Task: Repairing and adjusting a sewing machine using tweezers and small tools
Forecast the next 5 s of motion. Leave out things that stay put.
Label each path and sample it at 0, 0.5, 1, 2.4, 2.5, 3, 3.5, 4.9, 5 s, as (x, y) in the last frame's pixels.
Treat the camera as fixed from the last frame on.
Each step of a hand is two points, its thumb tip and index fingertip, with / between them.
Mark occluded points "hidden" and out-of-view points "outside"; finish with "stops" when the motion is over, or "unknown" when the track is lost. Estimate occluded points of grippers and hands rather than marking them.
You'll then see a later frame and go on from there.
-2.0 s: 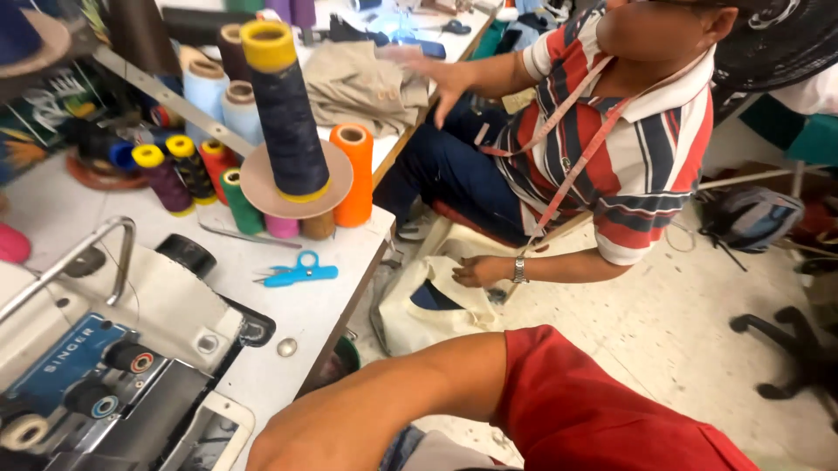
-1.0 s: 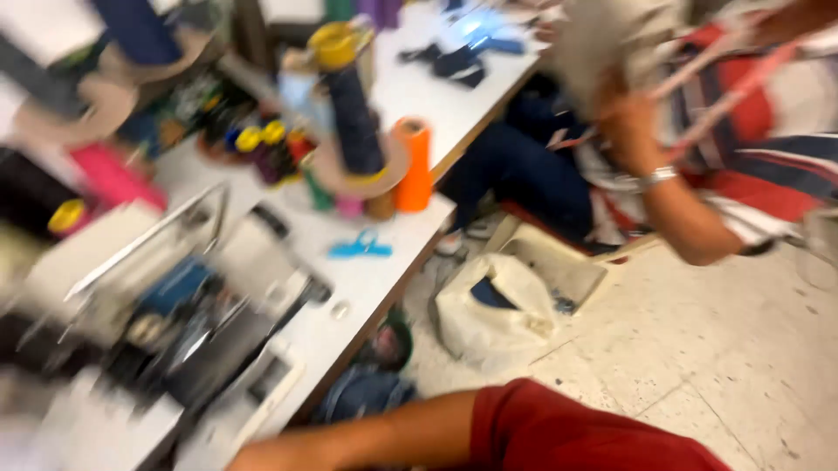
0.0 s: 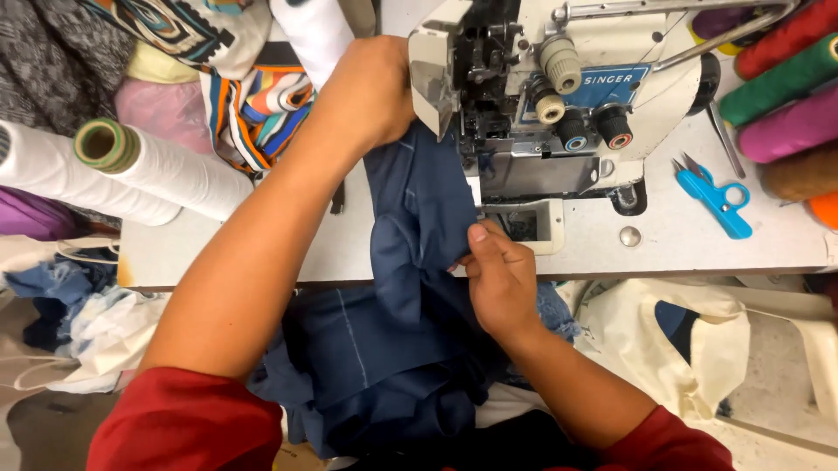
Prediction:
navy blue garment: (399, 301) (405, 282) (401, 283) (403, 295) (401, 297) (406, 319) (399, 316) (405, 301) (402, 326)
left hand: (420, 86)/(412, 93) (438, 58)/(422, 65) (428, 58)/(407, 64) (447, 153)/(431, 133) (446, 153)/(431, 127) (451, 151)/(433, 131) (451, 149)/(434, 124) (381, 195)/(401, 157) (436, 195)/(455, 178)
right hand: (478, 228)/(470, 277) (470, 216)/(463, 241) (470, 212)/(464, 238) (471, 222)/(457, 252) (469, 221)/(456, 253) (468, 222)/(451, 247) (463, 223)/(448, 244) (431, 284)/(438, 296) (432, 293)/(438, 302)

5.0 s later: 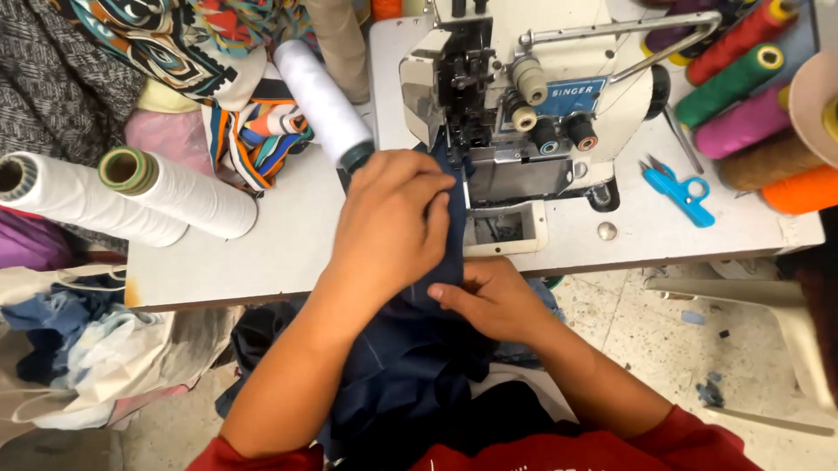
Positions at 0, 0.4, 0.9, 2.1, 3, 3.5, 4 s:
navy blue garment: (409, 321) (431, 297) (429, 289) (411, 261) (399, 280) (411, 298) (410, 288)
left hand: (432, 197)/(448, 182) (446, 193)/(446, 163) (447, 187)/(445, 156) (433, 116)/(427, 77) (319, 180)/(316, 152) (444, 179)/(446, 139) (441, 160)/(423, 124)
right hand: (433, 291)/(439, 299) (456, 299)/(469, 295) (456, 299)/(447, 292) (476, 243)/(447, 224) (463, 279)/(449, 278) (460, 305)/(449, 307) (459, 288)/(449, 284)

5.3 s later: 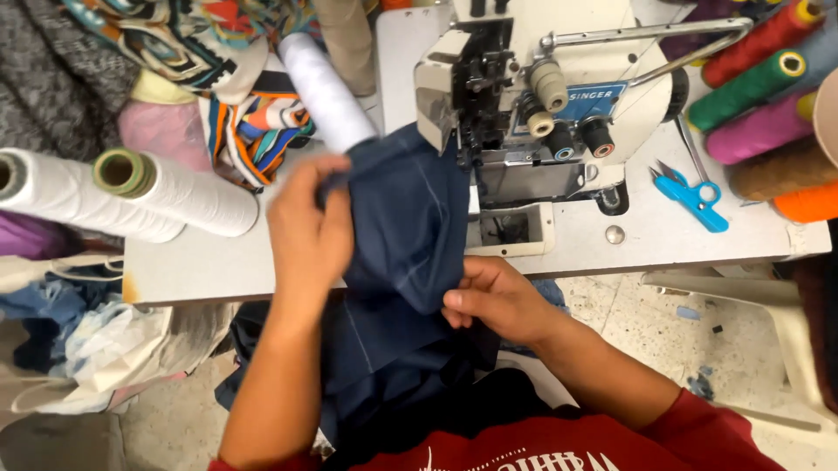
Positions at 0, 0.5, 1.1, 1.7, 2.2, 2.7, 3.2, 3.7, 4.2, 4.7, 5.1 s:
navy blue garment: (399, 288) (416, 301) (420, 271) (414, 266) (400, 280) (416, 302) (419, 258) (414, 250) (391, 260) (359, 256) (353, 266)
left hand: (342, 191)/(352, 159) (439, 194)/(450, 154) (440, 150)/(439, 110) (413, 124)/(426, 88) (335, 177)/(352, 130) (442, 186)/(452, 155) (440, 133)/(434, 107) (416, 136)/(431, 112) (276, 169)/(305, 128) (448, 270)/(443, 240) (451, 230)/(448, 222)
right hand: (450, 300)/(436, 291) (463, 299)/(461, 309) (462, 277)/(457, 282) (493, 241)/(465, 224) (459, 279)/(442, 272) (478, 298)/(473, 325) (474, 254)/(461, 272) (499, 249)/(469, 232) (478, 280)/(467, 266) (471, 285)/(457, 225) (474, 251)/(471, 240)

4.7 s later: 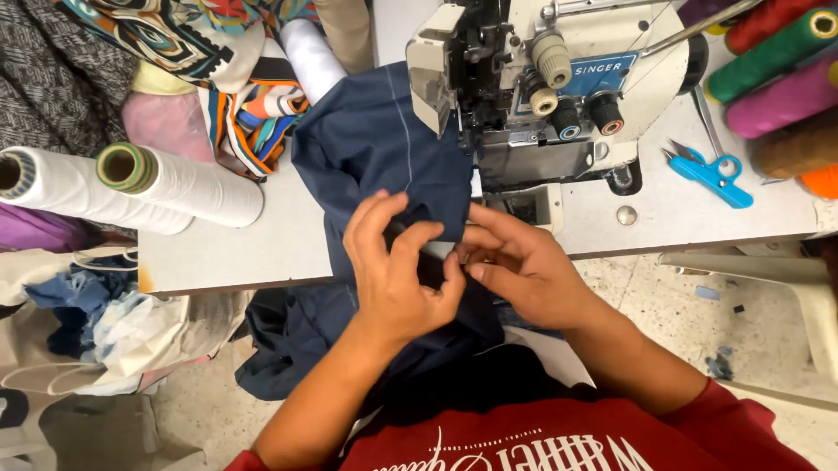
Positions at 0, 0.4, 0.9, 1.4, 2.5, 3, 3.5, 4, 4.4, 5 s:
navy blue garment: (360, 242) (354, 252) (394, 278) (402, 281) (395, 298) (349, 304) (354, 283) (376, 294) (396, 281) (393, 271)
left hand: (449, 254)/(443, 225) (452, 214)/(449, 206) (418, 218)/(418, 220) (399, 212)/(390, 244) (398, 182)/(391, 165) (378, 234)/(398, 217) (384, 231)/(407, 233) (427, 185)/(441, 141) (443, 177)/(433, 149) (436, 147)/(429, 91)
right hand: (474, 269)/(459, 208) (476, 235)/(473, 224) (690, 185)/(711, 160) (700, 194)/(714, 150) (479, 267)/(476, 283) (504, 251)/(501, 264) (492, 276)/(484, 286) (431, 275)/(432, 300) (455, 271)/(452, 298) (461, 249)/(456, 282)

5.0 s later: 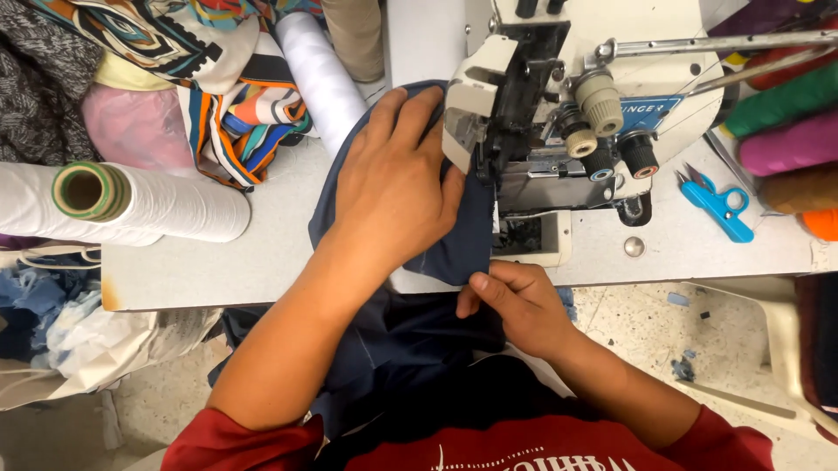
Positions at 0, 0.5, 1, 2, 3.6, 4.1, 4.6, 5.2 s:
navy blue garment: (399, 301) (385, 272) (383, 332) (364, 345) hidden hidden (392, 343) (332, 441)
blue thread snips: (716, 205) (716, 205) (716, 205) (716, 205) (689, 197) (660, 212) (623, 296) (347, 362)
left hand: (454, 169)/(450, 106) (440, 126)/(443, 49) (338, 227)/(366, 164) (332, 345)/(328, 346) unknown
right hand: (473, 277)/(464, 309) (440, 281)/(427, 221) (544, 281)/(542, 271) (588, 291)/(616, 293) (658, 206)/(675, 180) (659, 225)/(679, 195) (618, 315)/(611, 262) (337, 380)/(306, 344)

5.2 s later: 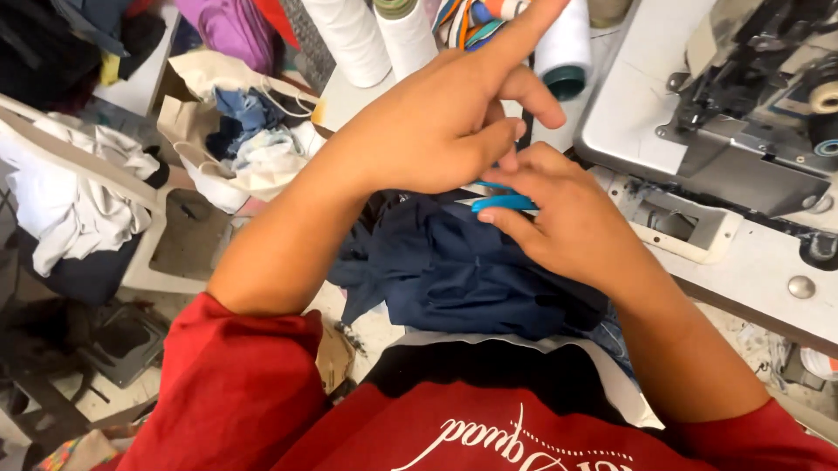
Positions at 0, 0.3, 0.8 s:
blue thread snips: (503, 204) (470, 207) (470, 207)
left hand: (505, 126)/outside (502, 127)/(591, 2) (525, 133)/(616, 11)
right hand: (487, 215)/(478, 174) (460, 219)/(454, 192) (465, 219)/(471, 195)

